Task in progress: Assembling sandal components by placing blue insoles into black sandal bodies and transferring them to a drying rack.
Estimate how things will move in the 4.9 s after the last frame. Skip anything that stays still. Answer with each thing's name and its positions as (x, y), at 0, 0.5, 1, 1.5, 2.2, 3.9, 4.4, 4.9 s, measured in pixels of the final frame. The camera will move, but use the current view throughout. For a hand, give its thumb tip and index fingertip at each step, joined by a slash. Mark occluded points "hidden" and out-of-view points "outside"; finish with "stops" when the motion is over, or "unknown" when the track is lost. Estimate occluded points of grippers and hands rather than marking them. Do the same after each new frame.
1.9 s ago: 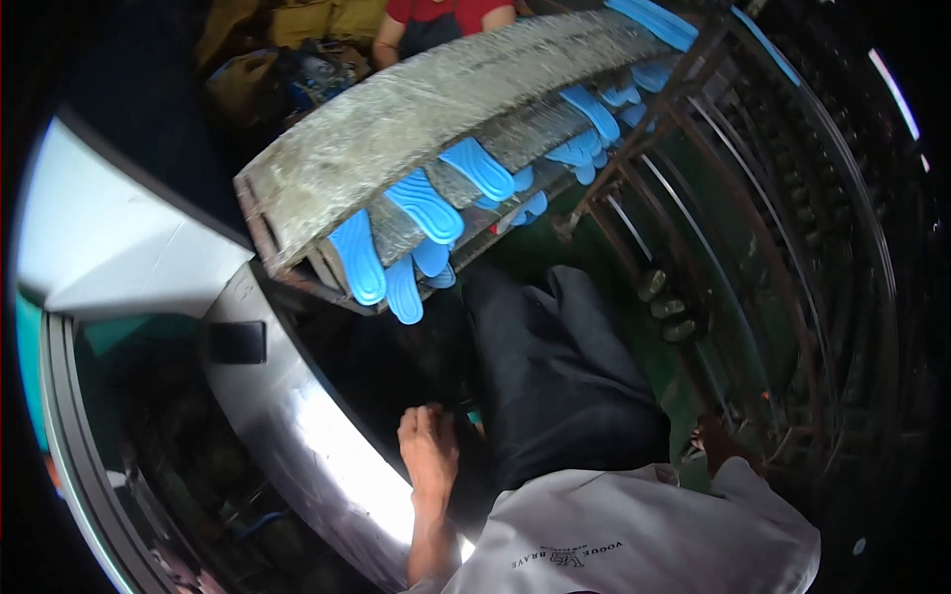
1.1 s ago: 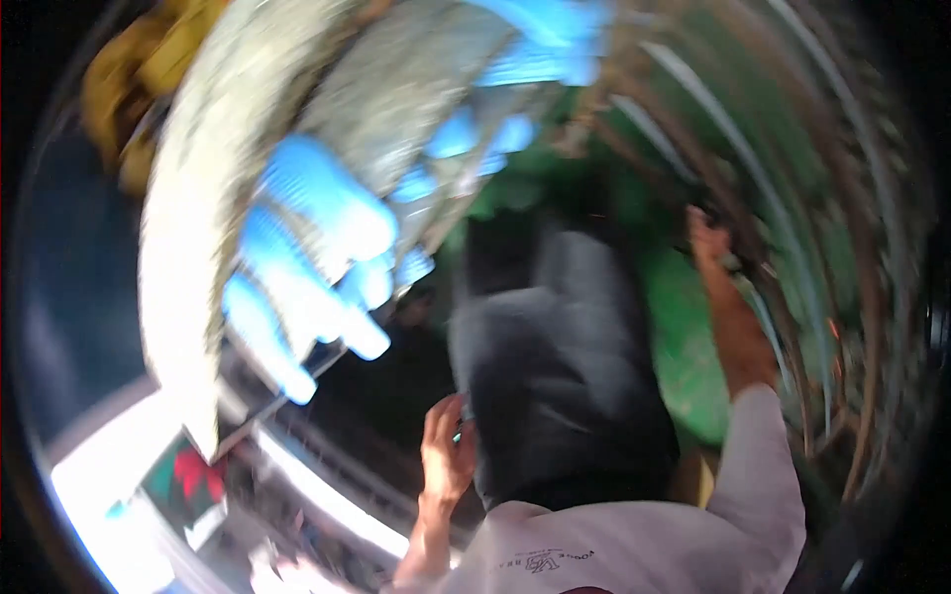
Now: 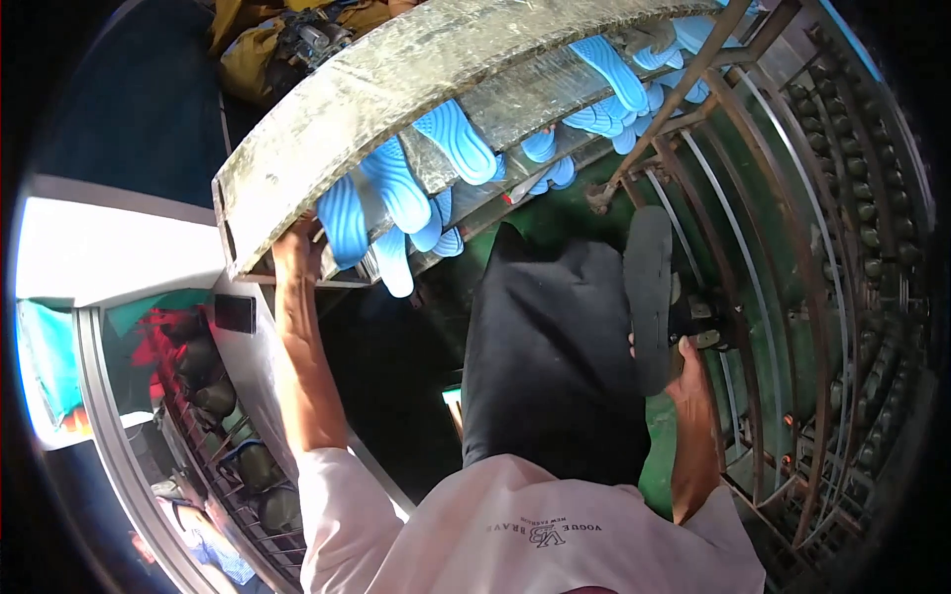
black sandal on green last: (654, 300) (518, 341) (452, 423) (471, 398) (577, 294) hidden hidden hidden
blue insole: (342, 223) (400, 299) (450, 327) (476, 311) (539, 221) hidden hidden hidden
left hand: (299, 217)/(297, 211) (333, 311)/(364, 236) (420, 423)/(408, 323) (461, 377)/(440, 291) (528, 362)/(545, 300) (292, 537)/(273, 533) (250, 366)/(247, 349) (322, 200)/(311, 194)
right hand: (682, 333)/(648, 318) (629, 338)/(549, 322) (590, 424)/(562, 303) (584, 403)/(579, 293) (618, 249)/(564, 245) (570, 286)/(564, 271) (676, 333)/(704, 322) (683, 286)/(703, 307)

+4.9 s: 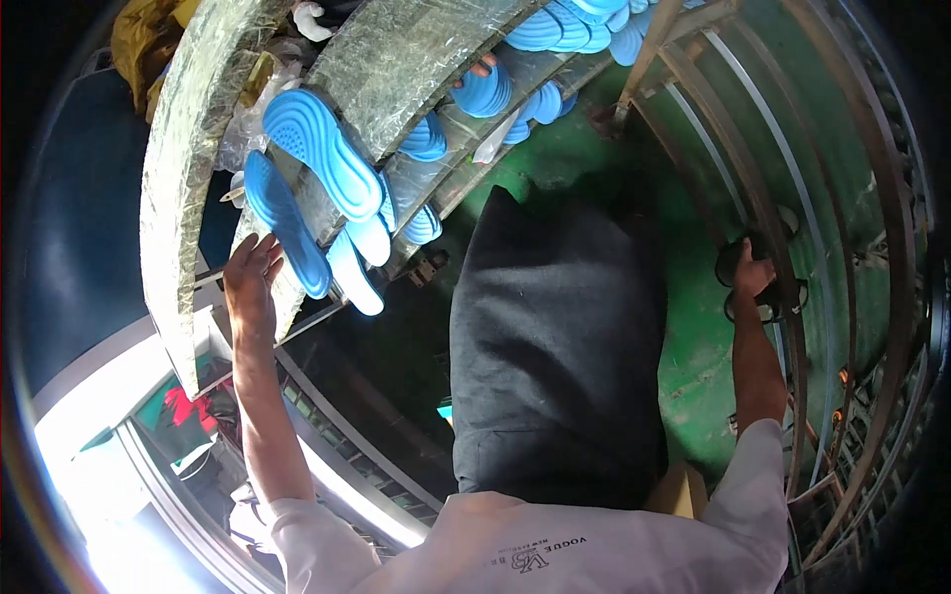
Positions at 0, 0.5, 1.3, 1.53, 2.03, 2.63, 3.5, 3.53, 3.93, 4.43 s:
black sandal on green last: (750, 249) (719, 271) (509, 454) (417, 538) (421, 557) (572, 447) (526, 408) (532, 412) (409, 497) (302, 531)
blue insole: (285, 223) (292, 222) (288, 467) (310, 541) (342, 538) (538, 321) (464, 383) (470, 392) (412, 413) hidden
left hand: (255, 252)/(252, 238) (261, 198)/(269, 193) (245, 460)/(244, 383) (310, 585)/(262, 518) outside/(304, 572) (437, 520)/(432, 513) (459, 527)/(432, 484) (456, 533)/(414, 478) (414, 507)/(332, 427) (310, 538)/(292, 529)
right hand: (741, 239)/(763, 265) (728, 274)/(751, 266) (630, 469)/(533, 428) outside/(503, 462) outside/(510, 457) (631, 417)/(535, 382) (577, 395)/(520, 356) (570, 400)/(520, 357) (497, 520)/(506, 390) (467, 365)/(450, 331)

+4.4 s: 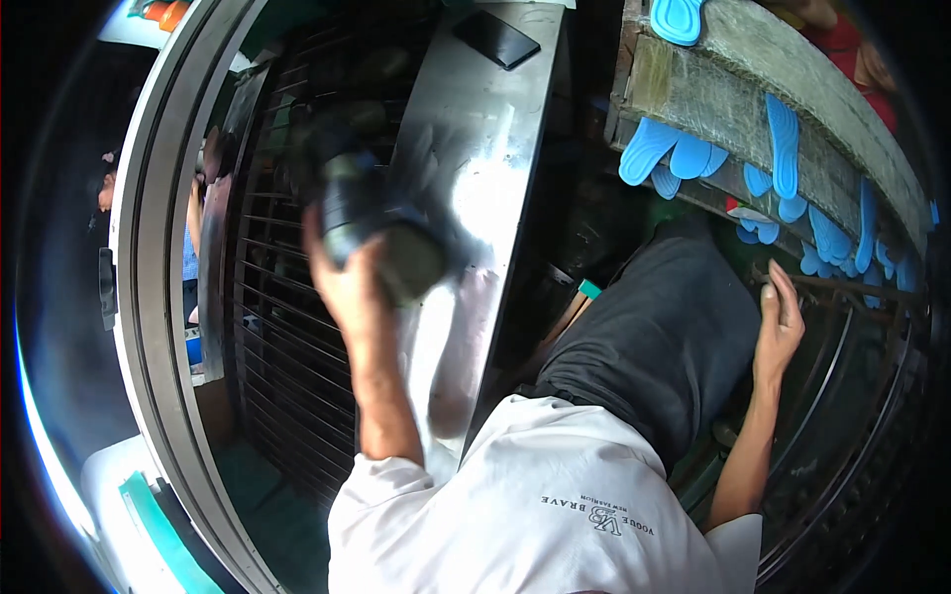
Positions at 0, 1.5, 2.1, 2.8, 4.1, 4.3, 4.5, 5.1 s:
black sandal on green last: hidden (708, 437) (779, 297) (766, 286) (781, 302) (777, 304) (774, 296) (769, 327)
blue insole: (783, 146) (787, 159) (758, 230) (753, 230) (781, 262) (784, 266) (778, 262) (750, 293)
left hand: (375, 236)/(321, 203) (771, 123)/(766, 115) (759, 187)/(758, 143) (749, 255)/(768, 188) (735, 354)/(765, 319) (761, 338)/(784, 282) (772, 322)/(797, 260) (745, 310)/(774, 240)
right hand: (771, 289)/(772, 268) (722, 443)/(714, 442) (788, 379)/(753, 312) (760, 367)/(779, 294) (796, 319)/(780, 283) (789, 322)/(763, 281) (780, 330)/(757, 291) (775, 372)/(761, 314)

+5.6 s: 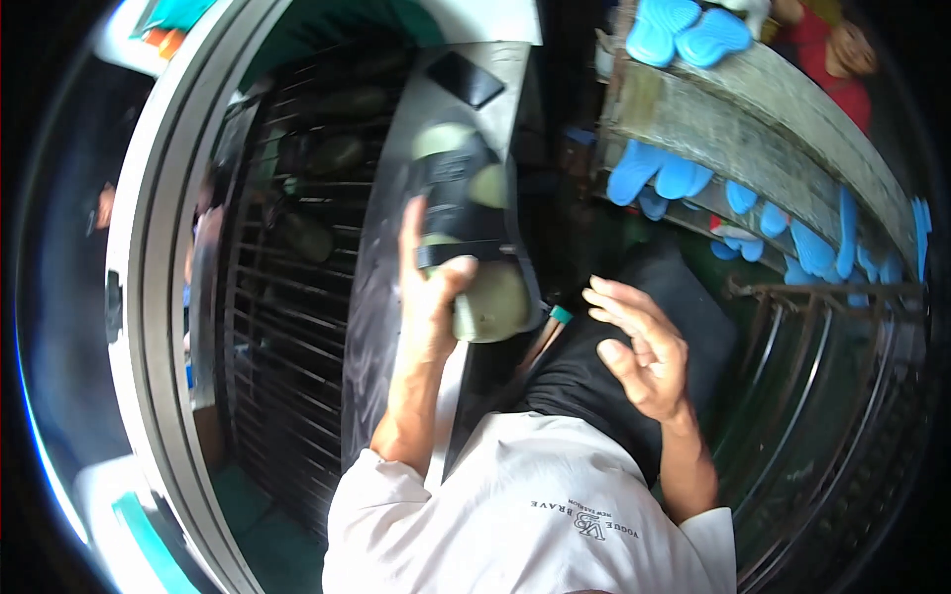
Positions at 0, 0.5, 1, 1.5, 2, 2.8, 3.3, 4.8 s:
black sandal on green last: (470, 230) (271, 281) hidden hidden hidden hidden hidden hidden
empty wheeled metal rack: (810, 386) (810, 386) (810, 386) (810, 386) (810, 386) (830, 443) hidden hidden
left hand: (471, 265)/(421, 203) (268, 284)/(250, 277) (634, 327)/(643, 321) (623, 301)/(623, 292) (609, 297)/(631, 277) (600, 276)/(619, 265) (871, 353)/(877, 346) unknown
right hand: (606, 344)/(603, 304) (683, 306)/(673, 296) (723, 372)/(726, 359) (689, 406)/(706, 409) (686, 387)/(706, 393) (777, 555)/(787, 562) outside outside

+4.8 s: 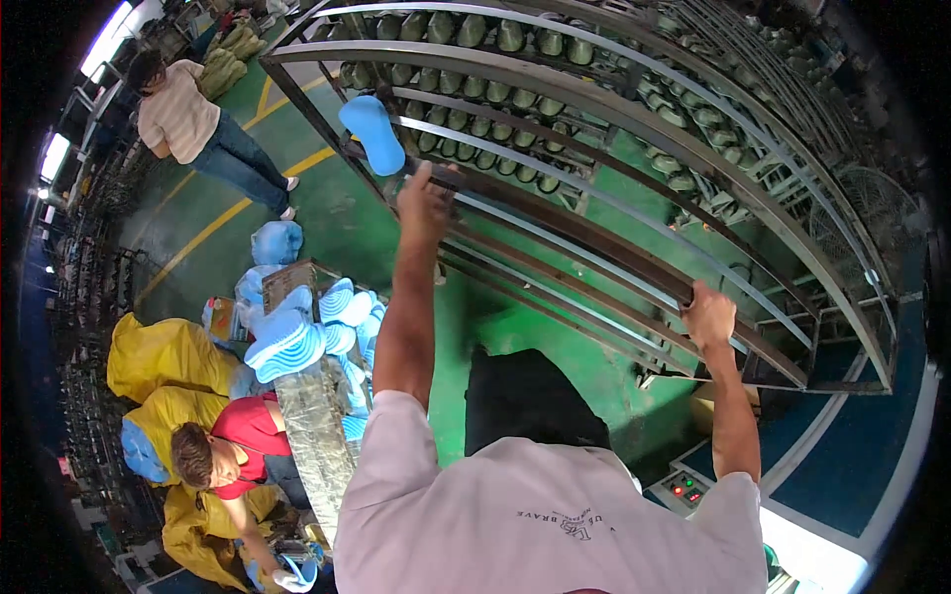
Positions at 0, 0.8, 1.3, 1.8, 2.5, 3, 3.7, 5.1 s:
blue insole: (373, 134) (261, 346) (274, 341) stops
empty wheeled metal rack: (594, 208) (536, 215) (566, 176) (495, 108) (196, 69) (263, 67) (238, 96) hidden
metal rack loaded with sandals: (535, 104) (535, 104) (535, 104) (535, 104) (535, 104) (535, 104) (535, 104) (496, 112)
left hand: (422, 165)/(429, 175) (275, 371)/(271, 363) (501, 261)/(492, 244) (463, 152)/(480, 176) (343, 115)/(352, 126) (270, 119)/(275, 126) (218, 153)/(220, 153) (301, 60)/(301, 58)
right hand: (688, 305)/(697, 297) (673, 294)/(700, 295) (603, 256)/(633, 249) (670, 370)/(667, 350) outside (252, 11)/outside (311, 91)/(314, 94) (601, 72)/(600, 80)

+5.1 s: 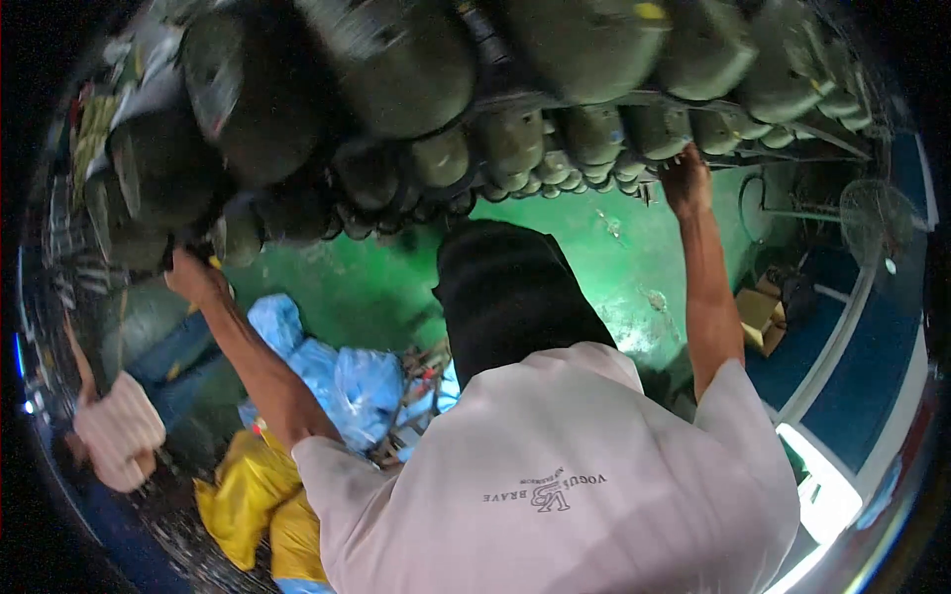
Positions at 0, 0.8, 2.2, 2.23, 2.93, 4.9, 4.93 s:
metal rack loaded with sandals: (475, 126) (526, 203) (601, 388) (601, 392) (580, 420) (633, 539) (633, 539)
left hand: (180, 244)/(177, 240) (347, 407)/(351, 406) (506, 550)/(489, 555) (508, 554)/(489, 559) (507, 559)/(501, 561) (614, 539)/(608, 538) (612, 542)/(607, 541)
right hand: (682, 132)/(669, 127) (696, 148)/(683, 143) (731, 307)/(722, 303) (731, 309)/(722, 305) (725, 306)/(713, 299) outside/(499, 586) outside/(505, 583)

